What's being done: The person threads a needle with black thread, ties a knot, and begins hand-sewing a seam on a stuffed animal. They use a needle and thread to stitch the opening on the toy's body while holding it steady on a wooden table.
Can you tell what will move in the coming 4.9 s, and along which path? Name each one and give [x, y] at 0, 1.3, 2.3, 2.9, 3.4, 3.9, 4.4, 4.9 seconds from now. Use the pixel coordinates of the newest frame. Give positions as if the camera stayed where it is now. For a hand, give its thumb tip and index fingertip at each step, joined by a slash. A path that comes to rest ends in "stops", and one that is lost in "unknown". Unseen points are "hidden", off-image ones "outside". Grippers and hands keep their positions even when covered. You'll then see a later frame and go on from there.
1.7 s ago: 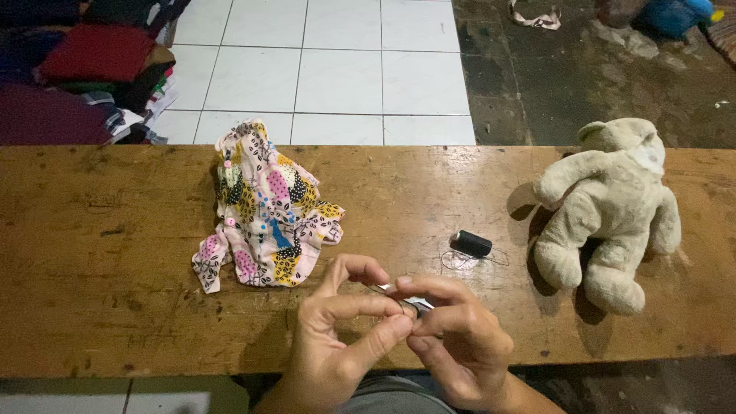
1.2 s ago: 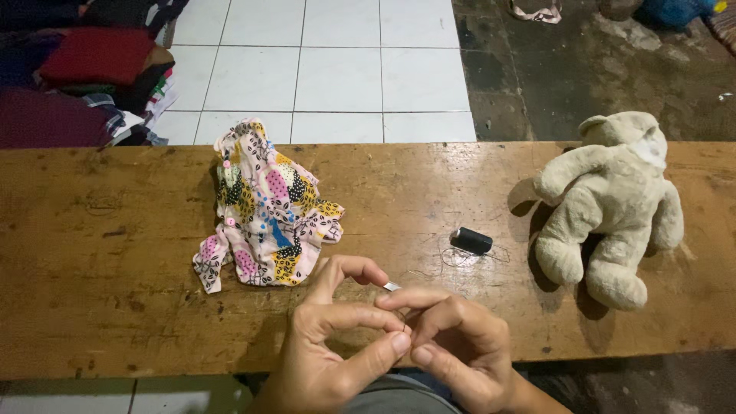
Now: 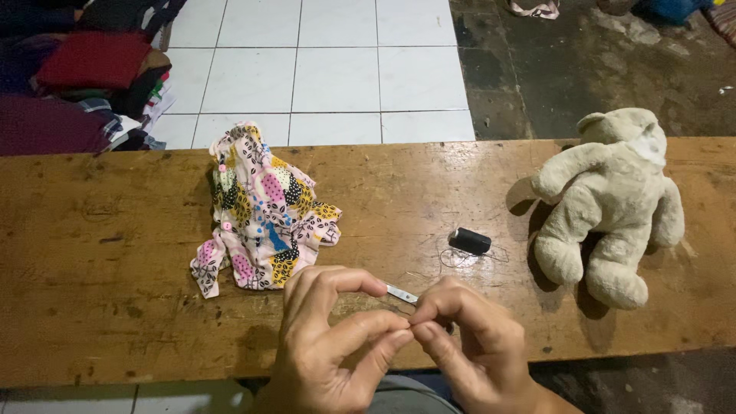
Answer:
needle with black thread: [412, 325] [409, 328] [417, 324] [413, 333] [413, 331] [421, 330] [441, 307] [492, 243]
left hand: [406, 337]/[395, 324] [399, 330]/[389, 323] [404, 345]/[402, 323] [396, 335]/[397, 324] [391, 336]/[392, 327] [385, 333]/[383, 327] [387, 304]/[395, 289] [344, 268]/[347, 275]
right hand: [419, 329]/[419, 324] [422, 343]/[413, 326] [439, 321]/[429, 320] [432, 341]/[424, 335] [440, 336]/[432, 335] [448, 334]/[440, 331] [455, 311]/[450, 313] [507, 252]/[501, 253]

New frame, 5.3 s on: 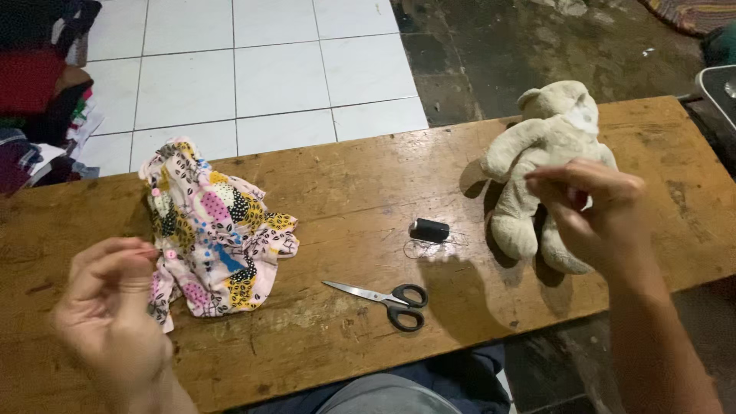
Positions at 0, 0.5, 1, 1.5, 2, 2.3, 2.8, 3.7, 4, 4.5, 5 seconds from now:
spool of black thread: [429, 230] [429, 230] [429, 230] [429, 230] [429, 230] [428, 233] [429, 233] [420, 228] [398, 210] [391, 213] [391, 214]
needle with black thread: [524, 177] [559, 153] [577, 171] hidden hidden hidden hidden hidden hidden hidden hidden
left hand: [143, 250]/[151, 261] [145, 273]/[146, 268] [240, 276]/[239, 267] [343, 243]/[354, 233] [373, 266]/[375, 267] [375, 274]/[375, 261] [378, 268]/[373, 259] [368, 229]/[369, 214] [363, 208]/[366, 201] [362, 214]/[364, 212] [366, 218]/[367, 216]
right hand: [534, 183]/[532, 181] [567, 148]/[573, 154] [630, 153]/[612, 155] [612, 245]/[598, 239] [458, 239]/[452, 213] [442, 243]/[439, 219] [436, 246]/[439, 225] [428, 245]/[422, 223] [401, 228]/[398, 209] [394, 233]/[395, 212] [394, 234]/[395, 213]

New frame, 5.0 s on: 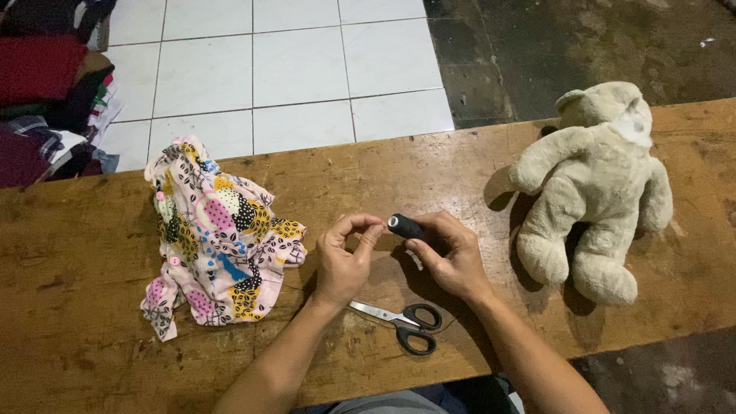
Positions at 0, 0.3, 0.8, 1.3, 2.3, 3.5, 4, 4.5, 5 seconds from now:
cream plush teddy bear: [596, 183] [596, 183] [596, 183] [596, 183] [651, 169] [222, 237] [210, 232] [251, 232] [250, 236]
spool of black thread: [406, 227] [405, 230] [424, 213] [483, 214] [469, 217] [469, 215] [569, 188] [606, 203] [613, 216]
left hand: [379, 226]/[380, 225] [381, 230]/[379, 229] [382, 229]/[370, 198] [380, 227]/[370, 201] [374, 228]/[372, 211] [146, 270]/[167, 220] [134, 276]/[153, 216] [187, 260]/[205, 205] [187, 269]/[201, 217]
right hand: [408, 245]/[411, 222] [408, 247]/[411, 226] [425, 228]/[432, 210] [472, 218]/[494, 215] [674, 178]/[654, 215] [479, 199]/[487, 224] [561, 191]/[574, 211] [609, 193]/[632, 217] outside

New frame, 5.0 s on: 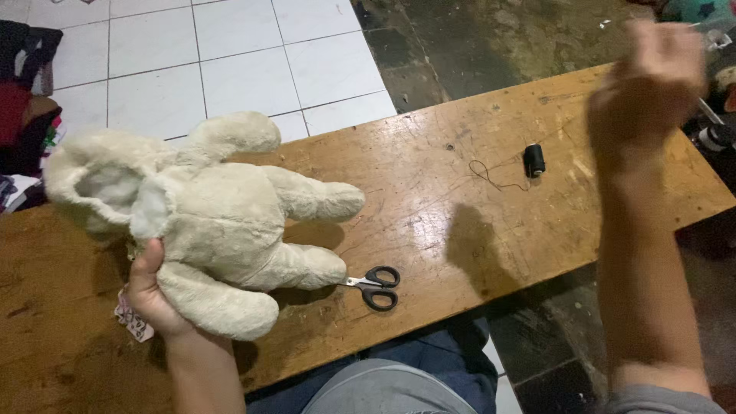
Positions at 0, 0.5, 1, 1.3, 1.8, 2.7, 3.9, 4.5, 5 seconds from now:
cream plush teddy bear: [213, 222] [163, 245] [218, 233] [289, 224] [312, 196] [299, 180] [299, 180] [300, 186] [295, 198]
black-handled scissors: [361, 283] [369, 282] [474, 192] stops
needle with black thread: hidden [382, 252] [364, 218] [350, 192] [319, 131] [323, 119] hidden hidden [335, 130]
left hand: [153, 244]/[163, 205] [91, 284]/[109, 233] [155, 264]/[163, 227] [232, 231]/[257, 200] [277, 200]/[266, 157] [269, 131]/[174, 72] [273, 168]/[267, 157] [301, 156]/[261, 127] [291, 148]/[232, 83]
right hand: [635, 63]/[614, 65] [375, 295]/[384, 269] [477, 205]/[496, 196] [505, 146]/[494, 133] [326, 145]/[323, 130] [325, 118]/[320, 123] [310, 132]/[337, 102] [316, 133]/[323, 112] [341, 120]/[341, 121]

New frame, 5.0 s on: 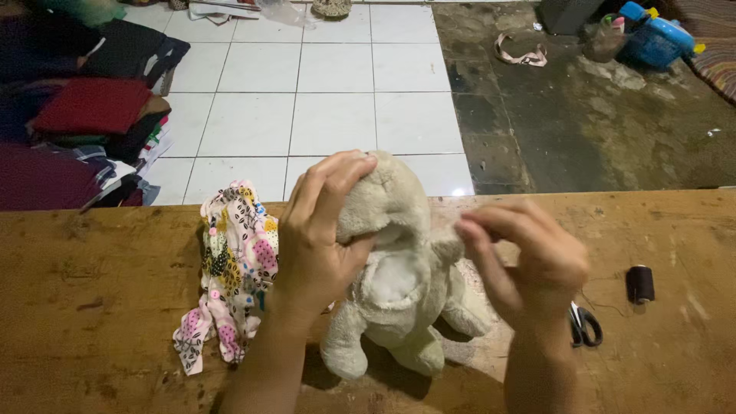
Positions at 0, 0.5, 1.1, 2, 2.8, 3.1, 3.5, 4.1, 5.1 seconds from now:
cream plush teddy bear: [397, 282] [393, 285] [411, 271] [397, 255] [394, 314] stops
needle with black thread: [459, 223] [414, 279] [444, 237] [416, 253] [424, 366] [405, 382] [414, 358] [411, 346] [444, 332]
left hand: [406, 230]/[370, 162] [380, 232]/[359, 162] [361, 262]/[322, 225] [406, 361]/[389, 273] [381, 389]/[380, 344] [384, 377]/[387, 350] [399, 375]/[397, 352] [404, 368]/[397, 355] [393, 370]/[394, 351]
right hand: [468, 216]/[466, 215] [417, 282]/[418, 281] [449, 238]/[444, 248] [414, 266]/[418, 250] [446, 373]/[425, 361] [409, 398]/[412, 393] [414, 377]/[416, 357] [418, 370]/[417, 337] [452, 345]/[448, 334]

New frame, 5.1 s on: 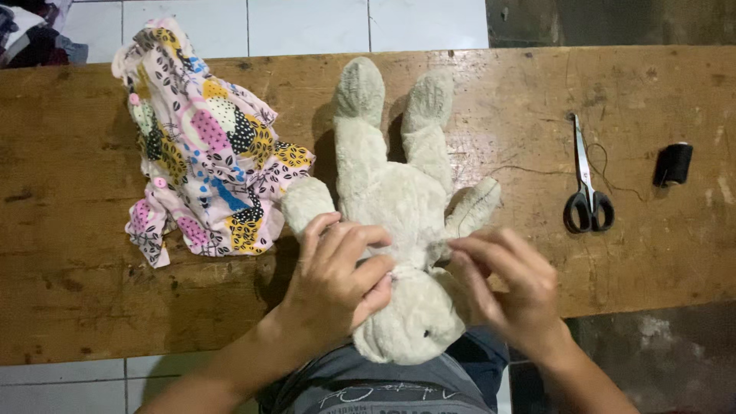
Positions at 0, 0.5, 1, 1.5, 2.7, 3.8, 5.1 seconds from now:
cream plush teddy bear: [393, 219] [384, 220] [380, 223] [376, 223] [363, 223] [359, 239] [384, 236]
needle with black thread: [445, 243] [422, 274] [414, 267] [408, 270] [362, 275] [353, 296] [371, 299]
left hand: [384, 281]/[386, 263] [360, 283]/[359, 268] [411, 337]/[382, 298] [390, 344]/[369, 321] [318, 308]/[327, 307] [342, 323]/[343, 302] [340, 305]/[348, 285]
right hand: [452, 256]/[449, 245] [426, 286]/[432, 268] [416, 272]/[423, 255] [414, 281]/[416, 265] [396, 312]/[368, 274] [367, 320]/[354, 295] [391, 314]/[385, 294]

